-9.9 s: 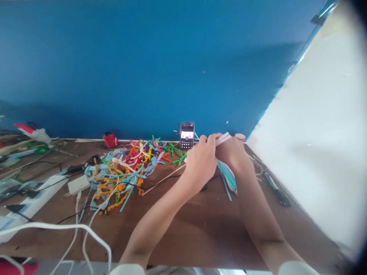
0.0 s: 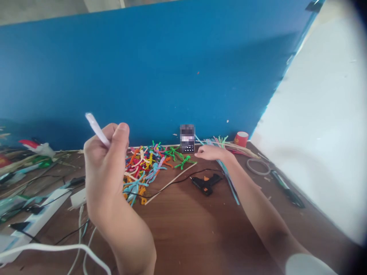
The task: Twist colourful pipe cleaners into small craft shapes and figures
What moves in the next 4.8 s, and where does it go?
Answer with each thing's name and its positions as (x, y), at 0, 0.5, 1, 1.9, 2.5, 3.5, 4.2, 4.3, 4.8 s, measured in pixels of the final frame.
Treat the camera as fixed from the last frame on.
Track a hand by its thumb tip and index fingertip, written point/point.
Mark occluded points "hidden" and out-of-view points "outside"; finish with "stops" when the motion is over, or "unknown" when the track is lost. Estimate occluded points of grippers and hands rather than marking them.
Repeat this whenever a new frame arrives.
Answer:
bunch of pale pink pipe cleaners: (102, 134) (107, 134) (112, 132) (120, 129) (127, 129) (131, 130) (131, 129) (132, 130) (127, 130)
left hand: (127, 129)/(123, 150) (135, 130)/(131, 148) unknown
right hand: (195, 155)/(201, 159) (194, 156)/(200, 160) (193, 156)/(190, 151) (195, 153)/(195, 154) stops

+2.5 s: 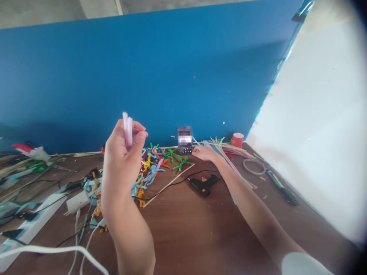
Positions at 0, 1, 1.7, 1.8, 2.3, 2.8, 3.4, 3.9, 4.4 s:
bunch of pale pink pipe cleaners: (128, 131) (133, 133) (133, 132) (133, 132) (129, 132) (131, 132) (135, 133) (139, 134) (153, 137)
left hand: (147, 133)/(144, 132) (158, 131)/(149, 133) (156, 130)/(147, 132) (158, 131)/(149, 133) (155, 130)/(147, 132) (157, 130)/(148, 132) (159, 130)/(149, 134) (161, 130)/(151, 135) (167, 141)/(163, 144)

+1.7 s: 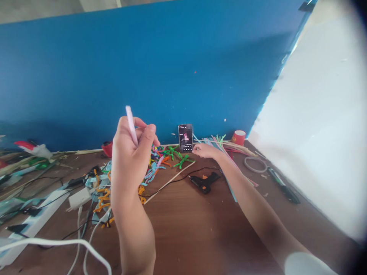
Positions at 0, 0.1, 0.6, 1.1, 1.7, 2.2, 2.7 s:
bunch of pale pink pipe cleaners: (132, 128) (133, 128) (128, 128) (130, 128) (134, 129) (138, 130) (154, 133)
left hand: (156, 126)/(147, 128) (157, 126)/(148, 129) (154, 125)/(147, 127) (157, 125)/(148, 128) (159, 125)/(148, 130) (161, 126)/(151, 131) (167, 138)/(163, 141)

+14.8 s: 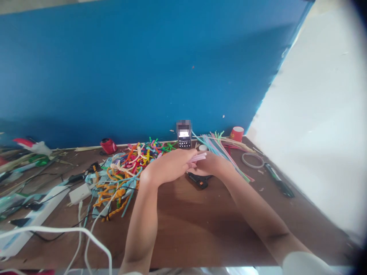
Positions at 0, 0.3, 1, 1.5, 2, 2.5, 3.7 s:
bunch of pale pink pipe cleaners: (196, 158) (193, 155) (193, 154) (185, 148) (188, 150) (181, 145) (177, 148)
left hand: (193, 163)/(198, 163) (190, 160)/(188, 163) (192, 160)/(187, 164) (185, 154)/(181, 159) (189, 157)/(184, 161) (180, 152)/(176, 157) (179, 154)/(174, 159)
right hand: (187, 167)/(187, 168) (185, 167)/(186, 167) (184, 169)/(186, 171) (183, 168)/(180, 162) (184, 167)/(182, 165) (183, 168)/(180, 157) (183, 169)/(179, 157)

